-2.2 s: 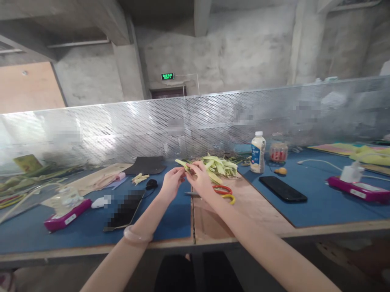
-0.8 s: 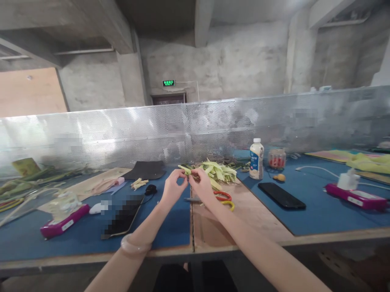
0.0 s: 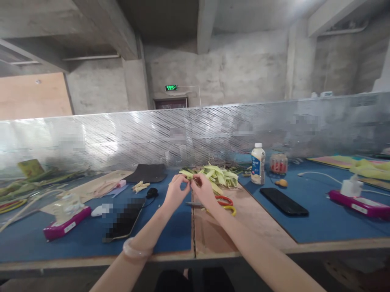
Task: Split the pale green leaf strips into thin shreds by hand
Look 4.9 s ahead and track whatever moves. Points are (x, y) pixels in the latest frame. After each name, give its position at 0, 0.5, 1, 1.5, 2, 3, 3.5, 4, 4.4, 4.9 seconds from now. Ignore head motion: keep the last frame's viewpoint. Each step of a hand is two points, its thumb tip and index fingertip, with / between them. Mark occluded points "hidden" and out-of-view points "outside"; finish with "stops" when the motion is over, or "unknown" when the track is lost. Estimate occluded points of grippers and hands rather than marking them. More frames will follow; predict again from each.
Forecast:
left hand: (188, 184)/(189, 184) (189, 184)/(189, 184) (187, 182)/(187, 184) (186, 182)/(186, 183) (186, 181)/(185, 182) (186, 182)/(188, 173) (186, 177)/(189, 175) (185, 176)/(187, 175) (185, 177)/(188, 176) (187, 181)/(188, 179)

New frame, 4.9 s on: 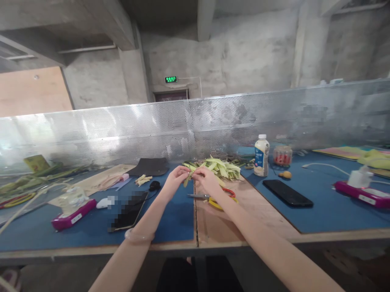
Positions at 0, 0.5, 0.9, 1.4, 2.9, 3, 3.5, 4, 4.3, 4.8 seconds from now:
left hand: (189, 174)/(190, 172) (190, 176)/(190, 175) (190, 177)/(189, 176) (190, 178)/(190, 177) (189, 172)/(187, 172) (188, 172)/(187, 172) (190, 174)/(188, 174) (192, 174)/(191, 177) (193, 177)/(191, 180) (195, 180)/(193, 185)
right hand: (193, 174)/(193, 176) (194, 175)/(193, 177) (194, 176)/(193, 177) (194, 175)/(194, 177) (200, 168)/(199, 173) (202, 168)/(200, 172) (205, 166)/(202, 169) (200, 170)/(197, 171) (202, 169)/(200, 169) (203, 168)/(201, 168)

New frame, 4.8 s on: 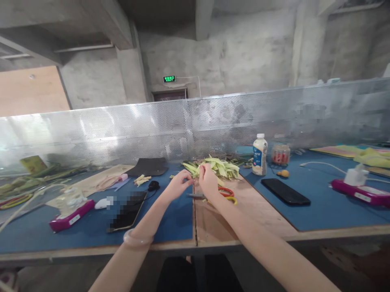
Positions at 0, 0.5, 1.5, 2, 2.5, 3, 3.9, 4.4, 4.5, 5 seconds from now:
pale green leaf strip: (193, 170) (192, 170) (190, 170) (191, 170) (192, 170) (189, 171) (186, 168) stops
left hand: (194, 179)/(192, 184) (192, 179)/(189, 184) (189, 177)/(189, 179) (189, 176)/(189, 181) (191, 176)/(189, 181) (185, 168)/(188, 173) (185, 167)/(184, 171) (182, 166)/(180, 171) (180, 166)/(179, 171) (176, 165)/(176, 170)
right hand: (202, 167)/(200, 167) (200, 168)/(198, 169) (195, 172)/(195, 176) (197, 169)/(197, 175) (199, 166)/(198, 172) (193, 171)/(192, 176) (190, 172)/(188, 174) (192, 171)/(190, 176) stops

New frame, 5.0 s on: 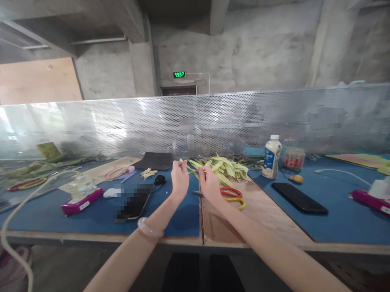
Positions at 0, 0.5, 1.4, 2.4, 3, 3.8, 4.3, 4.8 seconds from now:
pale green leaf strip: (194, 166) (196, 166) (193, 168) (193, 164) (191, 168) (195, 173) (196, 176) (197, 177)
left hand: (186, 161)/(185, 166) (192, 162)/(195, 167) (193, 166)/(192, 171) (193, 164)/(195, 167) (198, 171)/(199, 170) (203, 179)/(206, 177) (204, 184)/(208, 181) (204, 185)/(206, 191)
right hand: (200, 169)/(199, 175) (202, 169)/(199, 170) (195, 175)/(196, 176) (200, 171)/(200, 164) (203, 170)/(207, 157) (203, 171)/(200, 172) (202, 170)/(202, 176) (204, 169)/(203, 175)

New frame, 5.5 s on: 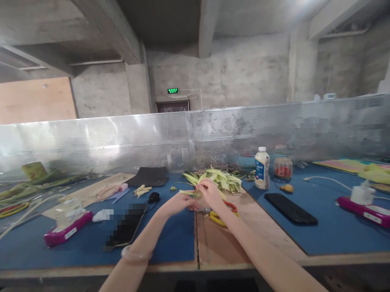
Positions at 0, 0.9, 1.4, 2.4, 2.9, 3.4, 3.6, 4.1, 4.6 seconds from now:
left hand: (198, 202)/(202, 207) (191, 186)/(195, 188) (192, 188)/(192, 194) (191, 187)/(192, 189) (190, 189)/(190, 187) (189, 190)/(189, 190) (190, 192)/(192, 190) (191, 192)/(193, 184) (191, 192)/(193, 186)
right hand: (198, 184)/(198, 190) (197, 185)/(200, 192) (196, 188)/(197, 195) (193, 191)/(195, 200) (192, 193)/(196, 199) (191, 194)/(190, 186) (191, 193)/(191, 187) (193, 190)/(193, 189) (194, 189)/(194, 188)

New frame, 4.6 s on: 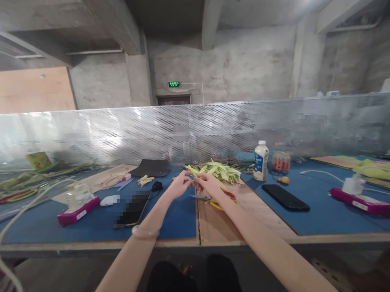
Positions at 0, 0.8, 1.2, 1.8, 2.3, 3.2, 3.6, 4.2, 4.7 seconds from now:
pale green leaf strip: (193, 177) (184, 174) (186, 176) (186, 178) (186, 180) (182, 181) stops
left hand: (192, 181)/(194, 176) (180, 177)/(185, 175) (182, 176)/(183, 171) (186, 180)/(183, 183) (185, 180)/(185, 181) (184, 174)/(184, 177) stops
right hand: (195, 178)/(195, 178) (186, 182)/(186, 179) (190, 180)/(191, 180) (190, 181)/(192, 182) (192, 180)/(192, 181) (186, 183)/(186, 179) (186, 184)/(185, 172) stops

